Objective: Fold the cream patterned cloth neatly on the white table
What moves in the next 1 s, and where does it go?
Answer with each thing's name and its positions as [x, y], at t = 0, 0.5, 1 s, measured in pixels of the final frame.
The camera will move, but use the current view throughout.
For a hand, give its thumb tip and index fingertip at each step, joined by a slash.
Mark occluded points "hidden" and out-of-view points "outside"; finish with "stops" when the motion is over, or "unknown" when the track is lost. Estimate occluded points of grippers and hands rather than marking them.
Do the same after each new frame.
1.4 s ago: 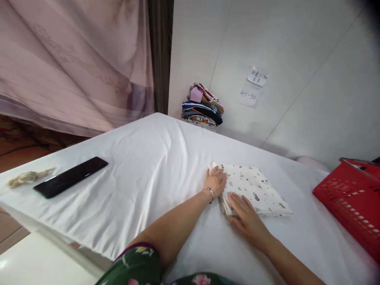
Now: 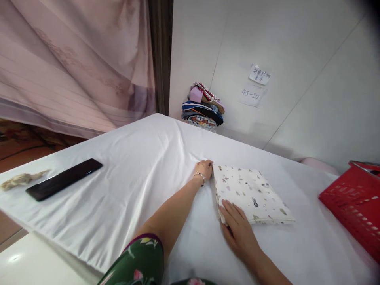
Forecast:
left hand: [210, 165]/[214, 164] [207, 167]/[211, 165] [222, 176]/[222, 169]

